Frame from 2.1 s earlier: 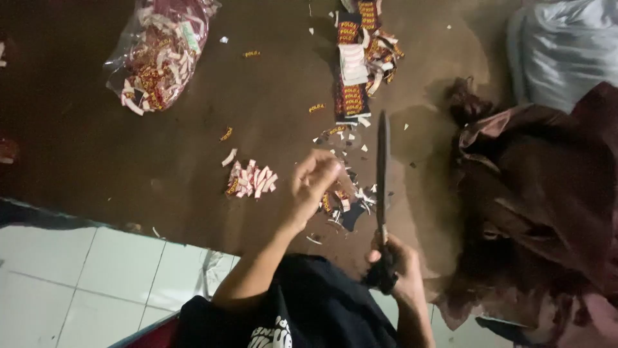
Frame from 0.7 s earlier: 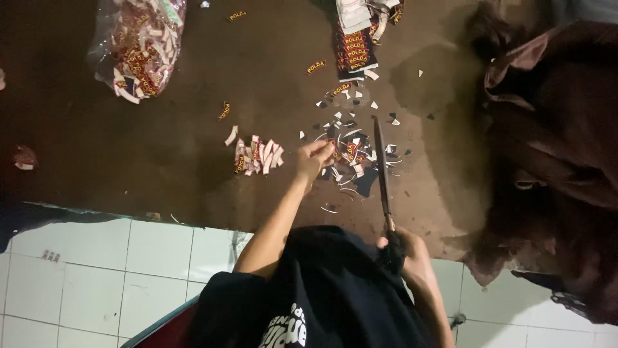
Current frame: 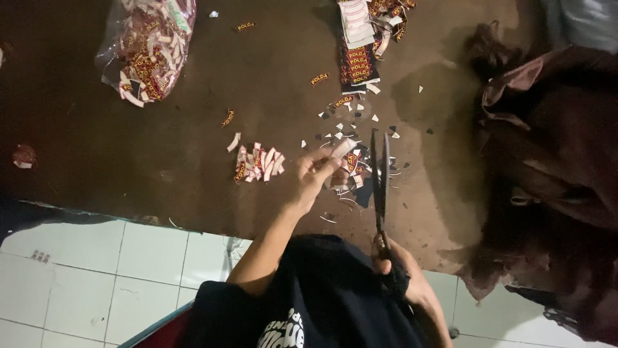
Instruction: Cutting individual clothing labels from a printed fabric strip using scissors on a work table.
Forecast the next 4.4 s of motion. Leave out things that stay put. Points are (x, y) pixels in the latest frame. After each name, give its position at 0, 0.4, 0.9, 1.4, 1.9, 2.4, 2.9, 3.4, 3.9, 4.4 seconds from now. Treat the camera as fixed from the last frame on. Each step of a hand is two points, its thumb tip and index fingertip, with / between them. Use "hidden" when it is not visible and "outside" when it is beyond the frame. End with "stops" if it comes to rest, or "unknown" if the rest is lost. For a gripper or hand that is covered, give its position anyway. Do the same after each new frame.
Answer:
large black scissors: (380, 215) (369, 210) (364, 210) (363, 212) (366, 209) (365, 207) (366, 204) (367, 203) (381, 194) (369, 211)
small curved POLDA label: (342, 150) (339, 161) (335, 166) (332, 158) (334, 154) (330, 158) (334, 155) (335, 154) (339, 155) (313, 139)
left hand: (339, 162)/(344, 154) (333, 167)/(341, 166) (340, 167)/(346, 171) (334, 162)/(342, 153) (334, 162)/(336, 154) (339, 160)/(343, 152) (343, 159)/(349, 155) (343, 155)/(348, 151) (339, 163)/(339, 141) (327, 147)/(322, 138)
right hand: (383, 260)/(379, 262) (375, 268)/(380, 267) (371, 268)/(379, 266) (371, 266)/(378, 264) (376, 265)/(379, 263) (368, 257)/(376, 258) (376, 261)/(382, 259) (373, 256)/(383, 258) (377, 240)/(379, 245) (383, 271)/(383, 267)

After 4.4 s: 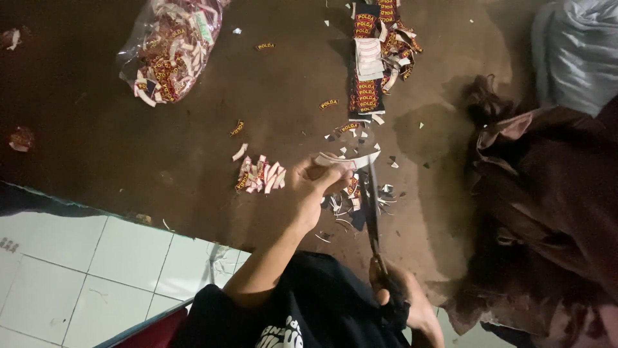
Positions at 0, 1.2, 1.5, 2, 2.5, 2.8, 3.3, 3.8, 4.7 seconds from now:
large black scissors: (374, 234) (368, 225) (368, 224) (376, 230) (365, 229) (365, 227) (365, 226) (372, 221) (374, 223)
small curved POLDA label: (342, 161) (342, 171) (341, 168) (336, 156) (352, 163) (352, 162) (350, 163) (358, 174) (362, 192)
left hand: (343, 170)/(338, 161) (344, 178)/(339, 171) (344, 177)/(334, 164) (339, 171)/(330, 160) (343, 177)/(333, 158) (343, 179)/(335, 158) (345, 179)/(336, 161) (356, 188)/(344, 175) (354, 187)/(357, 184)
right hand: (385, 293)/(381, 290) (371, 280)/(374, 282) (368, 272)/(374, 281) (382, 286)/(373, 276) (372, 285)/(377, 284) (368, 280)/(377, 283) (368, 280)/(373, 281) (369, 272)/(373, 274) (371, 275)/(379, 276)

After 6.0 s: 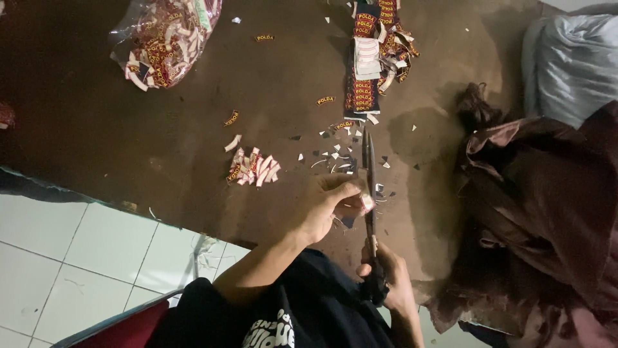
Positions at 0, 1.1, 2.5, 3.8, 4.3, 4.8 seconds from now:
large black scissors: (371, 217) (364, 229) (373, 212) (431, 190) (419, 206) (418, 227)
small curved POLDA label: (363, 200) (353, 192) (360, 188) (329, 184) (232, 176) (238, 191)
left hand: (361, 187)/(365, 183) (346, 178)/(352, 169) (356, 182)/(361, 188) (341, 199)/(335, 201) (270, 169)/(275, 156) (332, 185)/(334, 181)
right hand: (357, 262)/(367, 265) (364, 284)/(368, 276) (360, 254)/(366, 265) (367, 225)/(388, 231) (397, 238)/(400, 256) (386, 248)/(386, 251)

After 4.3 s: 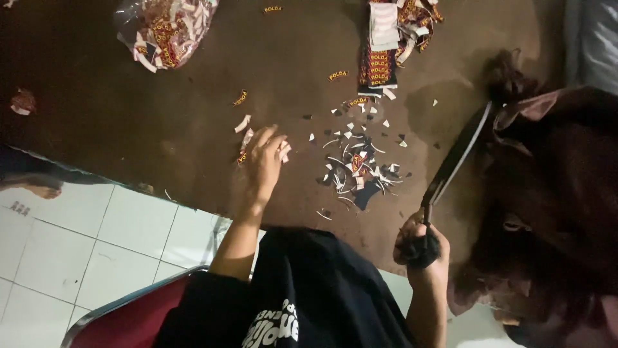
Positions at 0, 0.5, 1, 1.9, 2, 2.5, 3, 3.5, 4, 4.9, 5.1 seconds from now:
large black scissors: (436, 189) (435, 210) (416, 221) (397, 211) (398, 210) (384, 212) (377, 208) stops
small curved POLDA label: (241, 158) (248, 173) stops
small curved POLDA label: hidden hidden (362, 148) (361, 132) (353, 144) (372, 153) (366, 159) stops
left hand: (279, 150)/(283, 137) (346, 165)/(348, 162) (363, 148)/(358, 143) (358, 144)/(361, 131) (351, 149)/(356, 148) (368, 157)/(373, 150) (367, 162)/(366, 165) (365, 162)/(368, 162) (365, 161)/(368, 163) (365, 163)/(369, 160) (367, 160)/(372, 160)
right hand: (411, 222)/(414, 241) (399, 232)/(400, 235) (395, 253)/(391, 255) (384, 246)/(383, 256) (392, 253)/(387, 260) (384, 260)/(383, 265) (376, 262)/(379, 265) (376, 264)/(380, 264) stops

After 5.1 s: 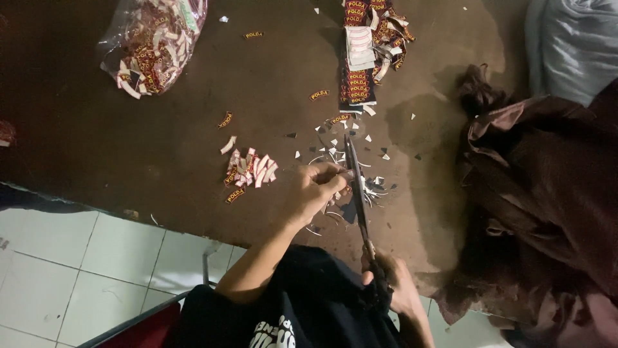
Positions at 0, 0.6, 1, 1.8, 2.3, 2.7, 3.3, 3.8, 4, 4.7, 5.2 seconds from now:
small curved POLDA label: (347, 176) (342, 163) (331, 154) (328, 164) (327, 165) (328, 165) (320, 153) (336, 155) (339, 157) (342, 159) (347, 168)
left hand: (347, 178)/(352, 178) (342, 163)/(347, 159) (331, 160)/(322, 150) (337, 177)/(332, 164) (338, 177)/(333, 165) (339, 176)/(333, 165) (330, 165)/(323, 146) (331, 171)/(323, 150) (333, 173)/(325, 150) (336, 175)/(327, 151) (343, 182)/(331, 166)
right hand: (366, 276)/(369, 276) (367, 260)/(371, 272) (372, 278)/(368, 279) (359, 267)/(365, 272) (360, 267)/(364, 271) (362, 265)/(364, 271) (365, 263)/(367, 270) (363, 278)/(365, 278) (360, 272)/(363, 273) (360, 269)/(364, 275) (357, 265)/(364, 265)

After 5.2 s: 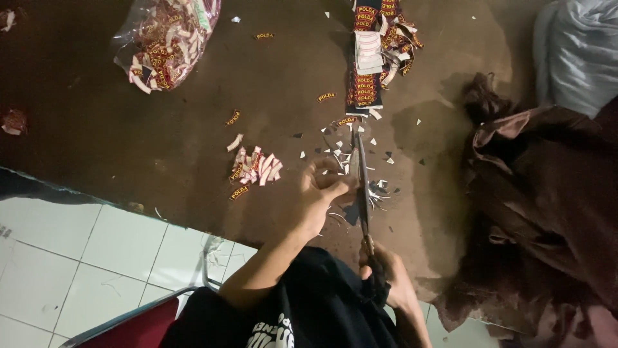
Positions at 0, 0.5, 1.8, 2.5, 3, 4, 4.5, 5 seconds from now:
large black scissors: (365, 217) (363, 218) (368, 215) (369, 217) (369, 219) (369, 216) (395, 206) (397, 218)
small curved POLDA label: (354, 168) (351, 171) (360, 188) (363, 193) (365, 201) (361, 199) (336, 183) (264, 165)
left hand: (350, 181)/(339, 166) (350, 179)/(351, 172) (356, 184)/(360, 181) (359, 186)/(362, 188) (354, 183)/(358, 179) (351, 180)/(356, 177) (334, 176)/(329, 164) (273, 176)/(269, 155)
right hand: (360, 265)/(366, 266) (361, 265)/(368, 271) (360, 259)/(375, 266) (359, 258)/(373, 266) (371, 275)/(369, 269) (357, 257)/(373, 263) (377, 240)/(377, 254) (380, 247)/(378, 261)

